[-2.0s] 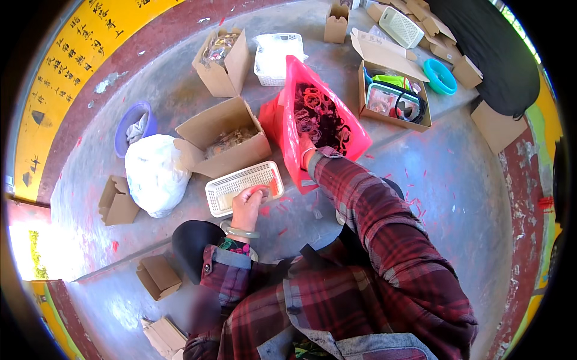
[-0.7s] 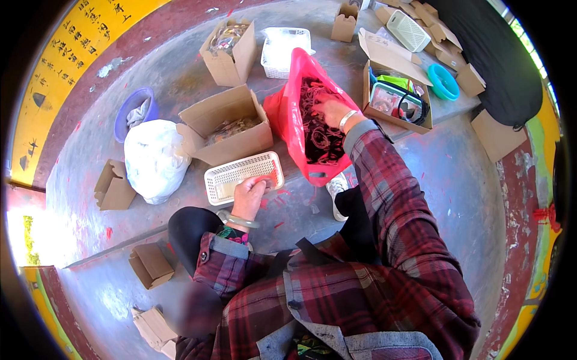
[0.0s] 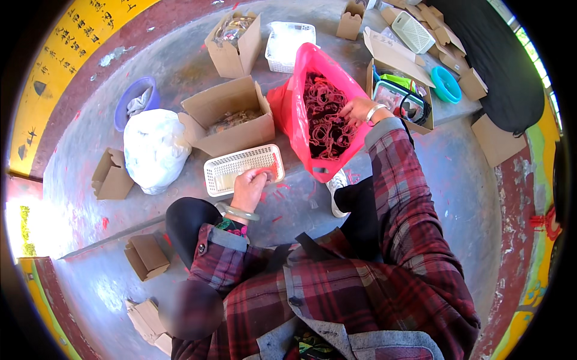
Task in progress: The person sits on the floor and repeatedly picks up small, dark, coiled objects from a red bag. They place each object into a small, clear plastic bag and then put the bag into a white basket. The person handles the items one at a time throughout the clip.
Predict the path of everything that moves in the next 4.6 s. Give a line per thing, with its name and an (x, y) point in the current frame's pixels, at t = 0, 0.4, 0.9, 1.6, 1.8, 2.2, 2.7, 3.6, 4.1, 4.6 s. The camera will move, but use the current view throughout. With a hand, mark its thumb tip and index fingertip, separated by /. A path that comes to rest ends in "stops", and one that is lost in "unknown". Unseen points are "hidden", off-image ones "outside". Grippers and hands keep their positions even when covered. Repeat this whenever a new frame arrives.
coiled hair tie with pale charm: hidden hidden (331, 122) (313, 116) (300, 135) (296, 127) (278, 135) (282, 168) (282, 165) (273, 173)
left hand: (262, 174)/(269, 173) (262, 174)/(268, 172) (264, 173)/(271, 172) (265, 173)/(273, 171) (265, 172)/(272, 169) (265, 171)/(273, 169) (258, 167)/(269, 161) (265, 173)/(275, 170) stops
right hand: (349, 123)/(339, 118) (343, 136)/(339, 134) (331, 122)/(330, 119) (314, 109)/(307, 105) (306, 124)/(303, 122) (296, 128)/(295, 129) (286, 140)/(283, 152) (284, 175)/(275, 167) (288, 159)/(285, 158) (281, 168)/(276, 165)

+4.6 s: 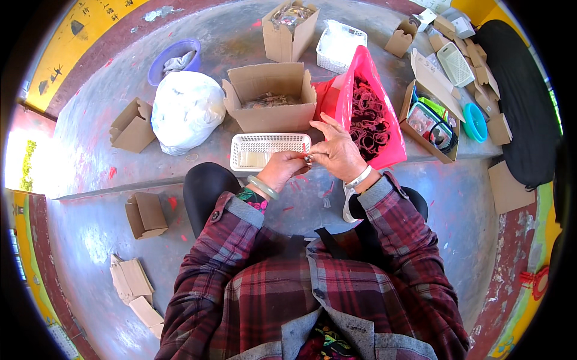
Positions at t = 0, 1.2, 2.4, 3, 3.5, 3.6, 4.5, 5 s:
small clear plastic bag with red strip: (303, 161) (307, 162) (306, 155) (305, 158) (307, 164) (306, 160) (281, 140) (281, 136)
coiled hair tie with pale charm: (307, 159) (314, 160) (308, 150) (308, 153) (309, 161) (309, 158) (285, 144) (287, 145)
left hand: (303, 160)/(310, 157) (312, 166)/(316, 163) (307, 158)/(312, 156) (301, 149)/(312, 151) (306, 155)/(313, 155) (297, 146)/(302, 144) (271, 127)/(284, 122) (279, 128)/(294, 127)
right hand: (316, 157)/(313, 153) (321, 167)/(315, 161) (318, 162)/(312, 158) (319, 166)/(311, 162) (313, 169)/(311, 172) (313, 159)/(313, 165) (307, 157)/(291, 146) (305, 159)/(284, 144)

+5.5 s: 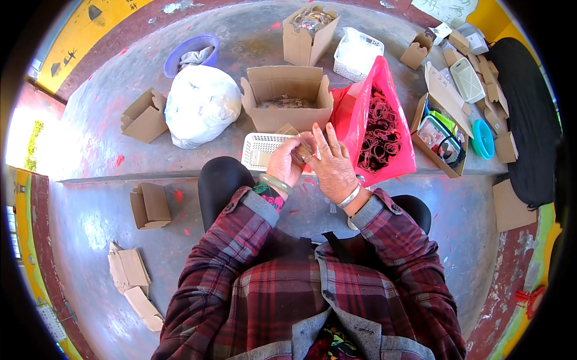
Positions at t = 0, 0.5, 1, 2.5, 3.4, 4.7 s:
left hand: (296, 135)/(306, 130) (290, 129)/(303, 127) (302, 138)/(309, 133) (291, 132)/(306, 128) (297, 135)/(309, 133) (307, 141)/(315, 137)

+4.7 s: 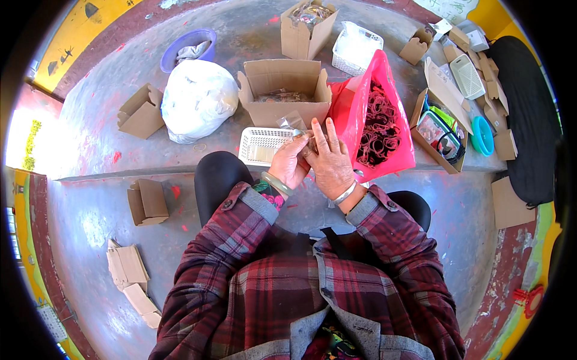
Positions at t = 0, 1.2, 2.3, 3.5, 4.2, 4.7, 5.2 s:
small clear plastic bag with red strip: (298, 130) (295, 135) (293, 136) (327, 135) (323, 138) (319, 142) (315, 141)
coiled hair tie with pale charm: (304, 139) (299, 143) (293, 137) (328, 134) (323, 137) (318, 143) (315, 145)
left hand: (304, 135)/(313, 131) (292, 126)/(301, 125) (282, 123)/(290, 121) (321, 149)/(323, 146) (315, 141)/(319, 132) (311, 138)/(319, 134) (306, 136)/(314, 135)
right hand: (314, 157)/(304, 141) (313, 159)/(303, 137) (316, 152)/(313, 134) (345, 125)/(344, 128) (333, 134)/(332, 134) (328, 138)/(325, 137) (324, 140)/(324, 141)

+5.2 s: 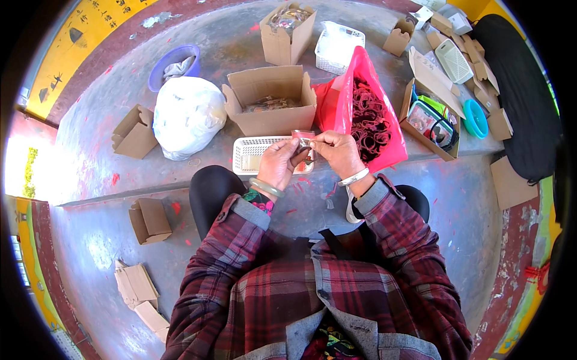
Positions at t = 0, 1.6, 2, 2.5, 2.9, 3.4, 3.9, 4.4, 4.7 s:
small clear plastic bag with red strip: (304, 145) (303, 152) (305, 156) (303, 158) (304, 166) (305, 162) (304, 167) (302, 171) hidden
coiled hair tie with pale charm: (304, 149) (304, 157) (307, 162) (304, 162) (304, 170) hidden hidden hidden hidden
left hand: (294, 141)/(302, 139) (295, 144)/(300, 142) (300, 147)/(305, 144) (300, 147)/(306, 144) (305, 155)/(313, 152) (306, 159)/(311, 155) (306, 166)/(310, 161) (303, 167)/(306, 166) (301, 170)/(306, 166)
right hand: (313, 144)/(312, 144) (312, 145)/(311, 144) (316, 145)/(315, 143) (331, 130)/(328, 125) (312, 157)/(310, 145) (312, 162)/(314, 158) (311, 163)/(315, 162) stops

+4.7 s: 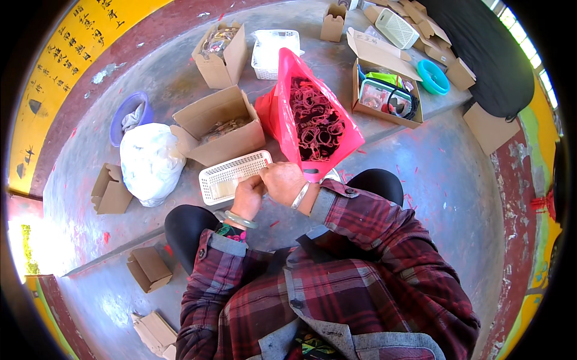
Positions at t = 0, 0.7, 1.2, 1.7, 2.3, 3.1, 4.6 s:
left hand: (264, 185)/(267, 180) (262, 184)/(268, 181) (263, 183)/(267, 181) (263, 183)/(265, 177) (261, 173)/(266, 169) (249, 171)/(258, 167) (249, 167)/(256, 162)
right hand: (269, 181)/(270, 178) (268, 182)/(269, 179) (267, 181)/(270, 178) (265, 177)/(269, 176) (267, 167)/(268, 166) (391, 131)/(391, 128) (267, 166)/(269, 164)

